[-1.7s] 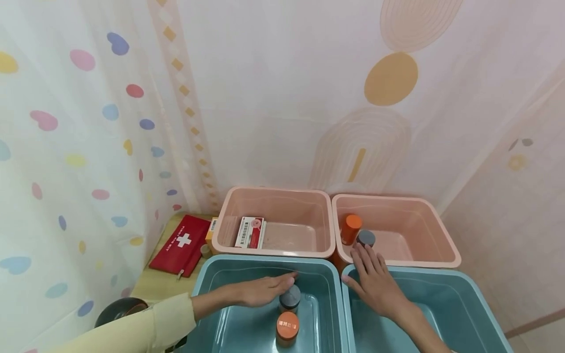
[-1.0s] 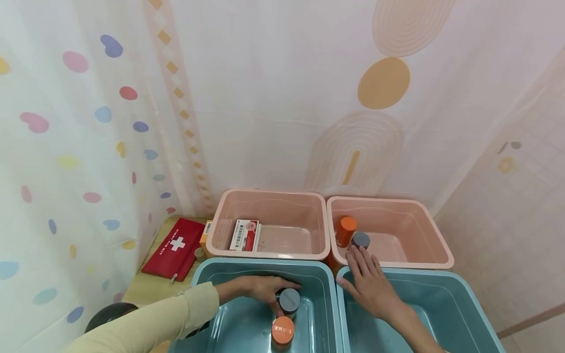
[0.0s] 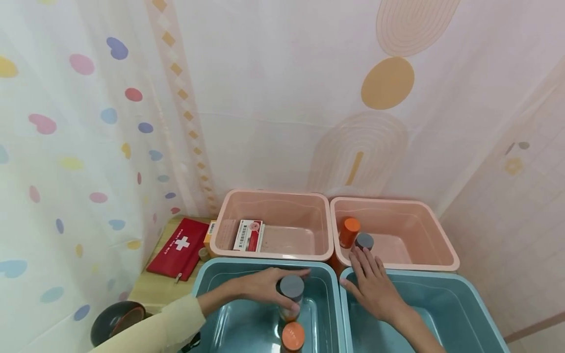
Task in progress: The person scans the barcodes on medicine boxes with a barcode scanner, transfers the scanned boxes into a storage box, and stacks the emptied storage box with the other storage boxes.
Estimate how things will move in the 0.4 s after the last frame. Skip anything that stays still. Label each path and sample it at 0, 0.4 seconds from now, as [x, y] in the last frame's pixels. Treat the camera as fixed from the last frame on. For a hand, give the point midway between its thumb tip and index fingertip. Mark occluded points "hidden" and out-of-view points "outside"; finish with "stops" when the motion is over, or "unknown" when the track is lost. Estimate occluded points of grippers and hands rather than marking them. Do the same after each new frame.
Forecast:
white medicine bottle with gray cap: [290, 294] [250, 265]
left hand: [292, 285] [251, 245]

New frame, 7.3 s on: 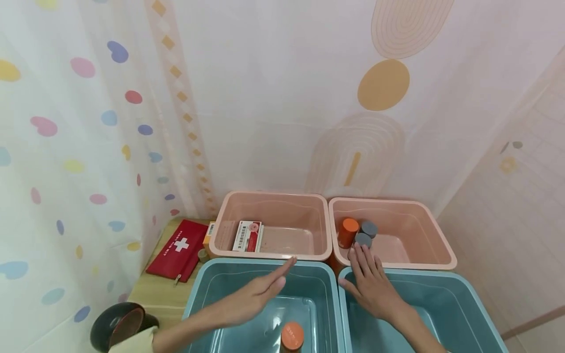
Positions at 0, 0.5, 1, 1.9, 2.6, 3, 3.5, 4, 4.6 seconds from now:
orange medicine bottle: [292, 337] [292, 337] [292, 337] [292, 339] [286, 315] [222, 294] [154, 310] [154, 319] [150, 327]
left hand: [280, 265] [270, 316] [279, 326] [288, 336] [281, 291] [218, 270] [150, 290] [154, 303] [146, 311]

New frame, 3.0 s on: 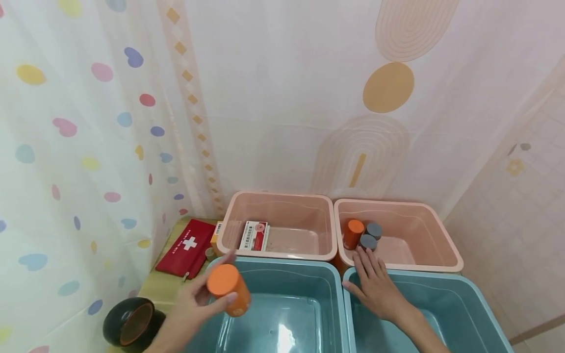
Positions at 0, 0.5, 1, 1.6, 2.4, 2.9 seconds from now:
orange medicine bottle: [230, 289] [164, 304] [164, 313] [160, 321] [166, 318] [159, 332]
left hand: [225, 266] [160, 285] [163, 298] [156, 305] [166, 297] [160, 313]

